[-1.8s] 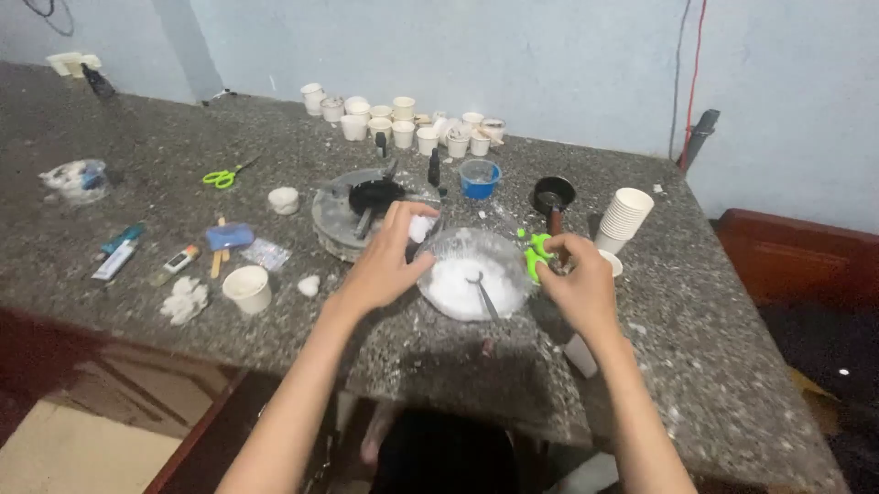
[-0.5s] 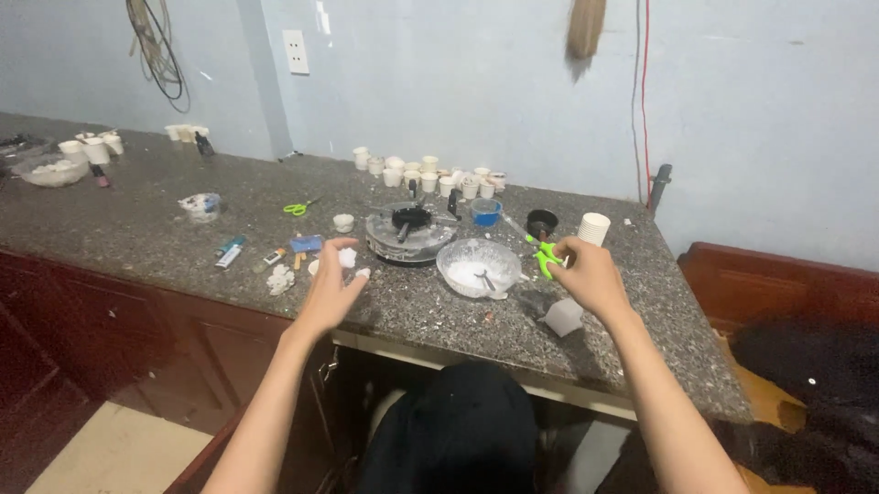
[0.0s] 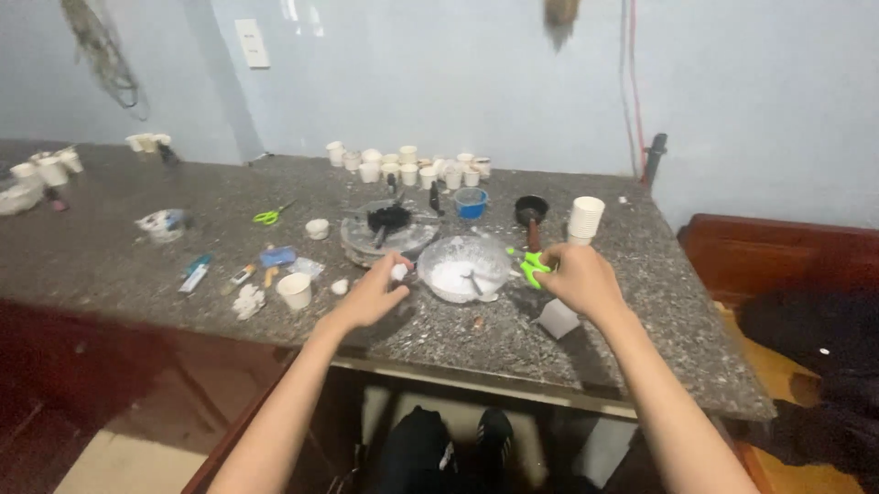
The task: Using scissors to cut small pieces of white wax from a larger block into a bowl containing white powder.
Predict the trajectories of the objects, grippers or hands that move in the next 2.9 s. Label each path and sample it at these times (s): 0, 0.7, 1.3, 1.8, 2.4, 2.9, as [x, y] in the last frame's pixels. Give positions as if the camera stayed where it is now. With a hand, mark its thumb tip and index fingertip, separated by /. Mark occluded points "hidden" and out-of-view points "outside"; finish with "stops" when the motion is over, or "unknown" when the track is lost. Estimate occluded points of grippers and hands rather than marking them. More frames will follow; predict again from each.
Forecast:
small white wax chunk: [398, 272] [378, 265] [434, 212] [463, 230] [481, 231] [486, 245]
green-handled scissors: [529, 265] [546, 262] [519, 249] [520, 266] [532, 279] [543, 285]
left hand: [408, 291]/[410, 266] [388, 286]/[390, 261] [446, 226]/[448, 213] [474, 246]/[477, 229] [493, 237]/[491, 233] [491, 258]/[495, 246]
right hand: [533, 278]/[541, 268] [552, 274]/[559, 264] [516, 261]/[519, 250] [512, 280]/[521, 271] [519, 288]/[524, 285] [533, 297]/[542, 294]

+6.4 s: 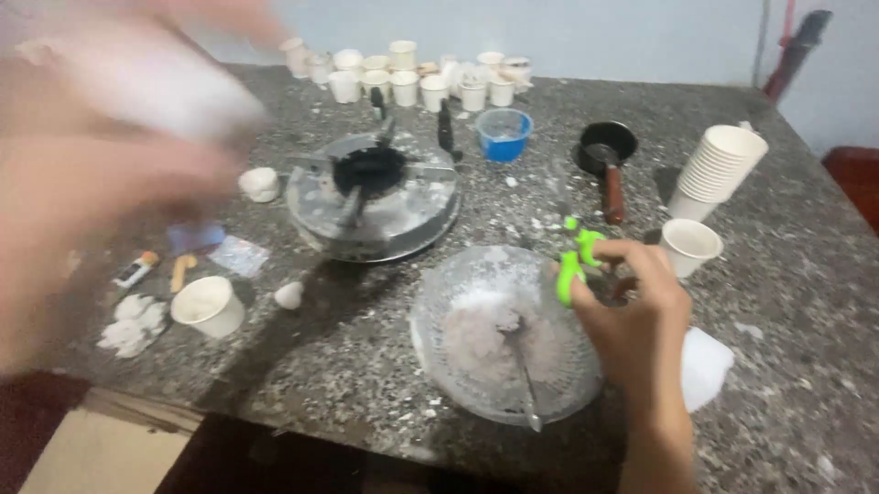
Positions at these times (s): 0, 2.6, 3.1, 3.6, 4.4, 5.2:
small white wax chunk: [172, 93] [372, 307] [372, 307] [372, 307] [367, 291] [431, 302]
green-handled scissors: [575, 247] [576, 241] [576, 242] [579, 246] [584, 255] [556, 271]
right hand: [565, 270]/[585, 254] [573, 269]/[592, 255] [565, 274]/[583, 266] [564, 277]/[582, 266] [569, 285]/[589, 276] [569, 307]/[576, 288]

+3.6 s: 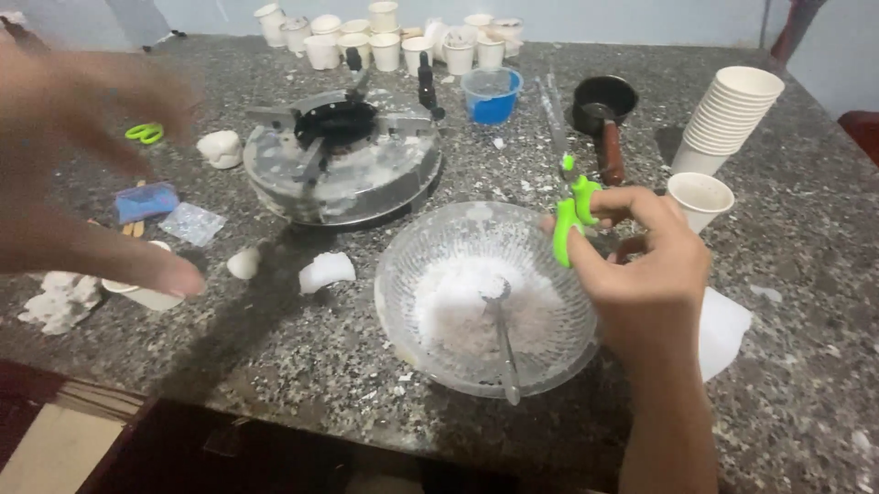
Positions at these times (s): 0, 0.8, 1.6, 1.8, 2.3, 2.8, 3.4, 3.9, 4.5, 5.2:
small white wax chunk: [327, 272] [324, 253] [388, 248] [421, 290] [374, 250] [385, 248] [397, 251] [390, 245] [404, 249] [292, 212]
green-handled scissors: [571, 189] [578, 198] [545, 222] [560, 210] [510, 268] [490, 296] [489, 305] [492, 303] [561, 274] [596, 263]
left hand: [218, 304]/[201, 189] [335, 266]/[326, 233] [383, 263]/[397, 218] [428, 303]/[435, 255] [392, 258]/[368, 221] [377, 265]/[369, 230] [391, 262]/[383, 245] [394, 257]/[382, 240] [407, 264]/[392, 227] [298, 216]/[285, 203]
right hand: [555, 228]/[576, 214] [560, 236]/[584, 224] [560, 264]/[568, 242] [572, 257]/[579, 235] [512, 314]/[534, 283] [506, 341]/[520, 311] [507, 350]/[528, 336] [511, 342]/[544, 347] [564, 322]/[583, 280] [586, 314]/[599, 312]

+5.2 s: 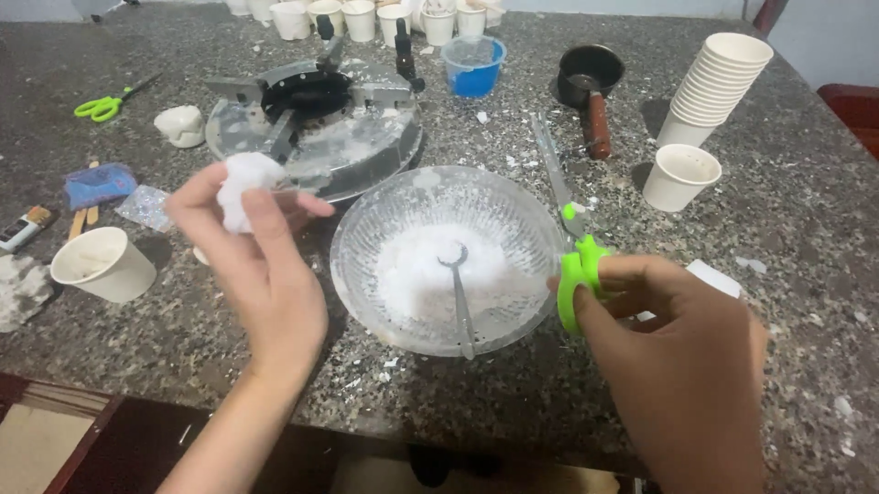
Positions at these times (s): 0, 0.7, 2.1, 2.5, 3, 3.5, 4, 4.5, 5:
small white wax chunk: [247, 187] [369, 190] [326, 133] [382, 156] [445, 66] [407, 108] [415, 110] [396, 115] [405, 102]
green-handled scissors: [575, 236] [515, 274] [568, 169] [529, 166] [497, 64] [516, 104] [493, 146] [480, 159] [474, 159]
clear bowl of white powder with spoon: [449, 261] [449, 261] [449, 261] [449, 261] [469, 204] [456, 204] stops
left hand: [254, 191]/[240, 177] [366, 184]/[388, 202] [337, 131]/[369, 116] [395, 157]/[420, 135] [462, 65]/[466, 60] [431, 100]/[420, 106] [413, 119]/[438, 106] [419, 52]/[418, 109] [440, 139]/[459, 136]
right hand: [566, 288]/[579, 286] [524, 327]/[551, 303] [583, 231]/[593, 241] [508, 219]/[529, 227] [492, 109]/[509, 108] [530, 150]/[539, 136] [509, 181]/[529, 164] [493, 195]/[517, 176] [487, 196]/[517, 187]

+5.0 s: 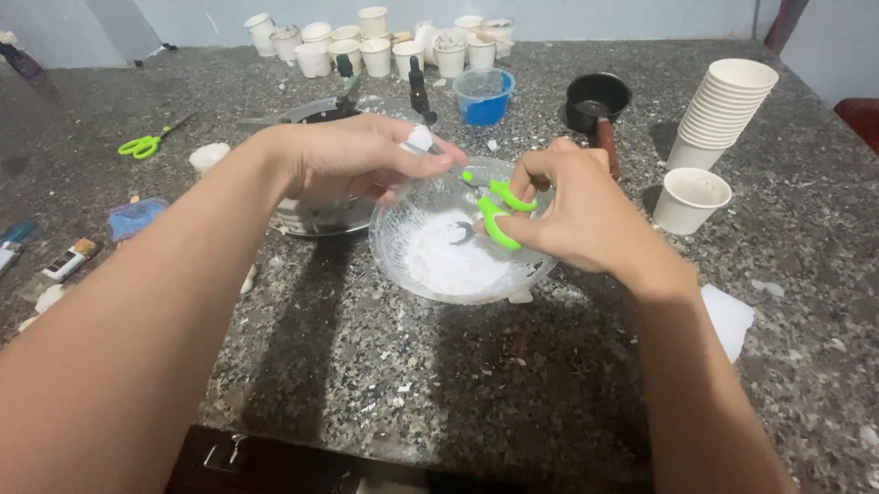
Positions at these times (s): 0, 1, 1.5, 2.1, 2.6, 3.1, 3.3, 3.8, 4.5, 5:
small white wax chunk: [418, 140] [408, 133] [392, 142] [395, 152] [402, 148] [412, 157] [414, 149] [422, 149] [422, 155] [414, 150]
green-handled scissors: [483, 189] [489, 185] [484, 190] [488, 191] [481, 191] [484, 199] [490, 190] [501, 188] [507, 184] [501, 177]
left hand: [450, 173]/[469, 169] [454, 165]/[463, 167] [443, 178]/[424, 189] [435, 211]/[452, 136] [448, 190]/[465, 139] [456, 181]/[464, 164] [458, 178]/[459, 175] [475, 170]/[471, 166] [477, 171]/[467, 162] [472, 158]/[462, 176]
right hand: [496, 224]/[525, 215] [511, 217]/[532, 209] [508, 218]/[526, 216] [508, 226]/[524, 202] [496, 231]/[513, 204] [496, 237]/[525, 212] [510, 228]/[530, 207] [521, 224]/[541, 203] [538, 216]/[552, 197] [532, 207]/[544, 199]

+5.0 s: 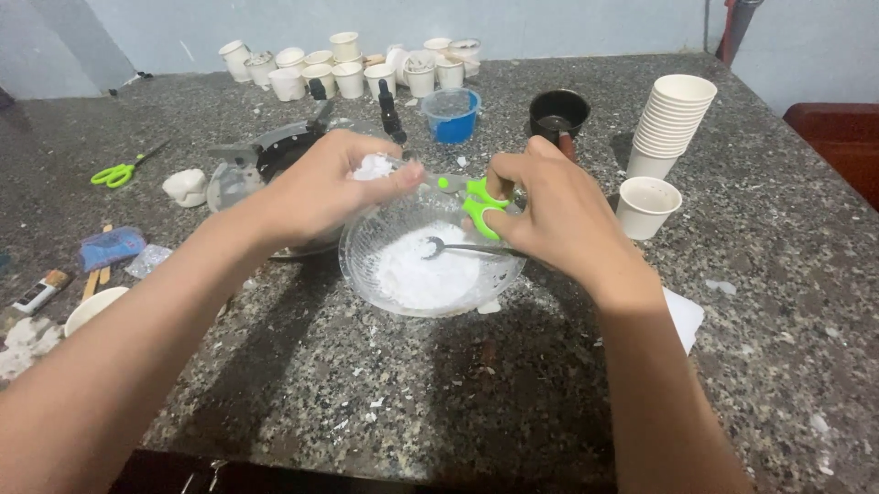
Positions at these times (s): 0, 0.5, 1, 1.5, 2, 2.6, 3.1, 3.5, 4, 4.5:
small white wax chunk: [372, 169] [370, 176] [386, 170] [387, 174] [387, 177] [385, 173] [384, 168] [385, 167] [385, 169] [389, 159]
left hand: [426, 175]/[422, 192] [434, 215]/[401, 180] [436, 185]/[411, 186] [437, 185]/[412, 166] [435, 181]/[399, 206] [430, 170]/[403, 201] [448, 219]/[423, 164] [440, 226]/[429, 147] [440, 189]/[424, 133] [436, 174]/[439, 145]
right hand: [492, 218]/[502, 210] [483, 236]/[494, 206] [480, 233]/[502, 209] [494, 228]/[508, 210] [499, 224]/[508, 207] [497, 220]/[505, 211] [484, 232]/[495, 200] [481, 240]/[492, 203] [485, 240]/[495, 201] [490, 228]/[501, 202]

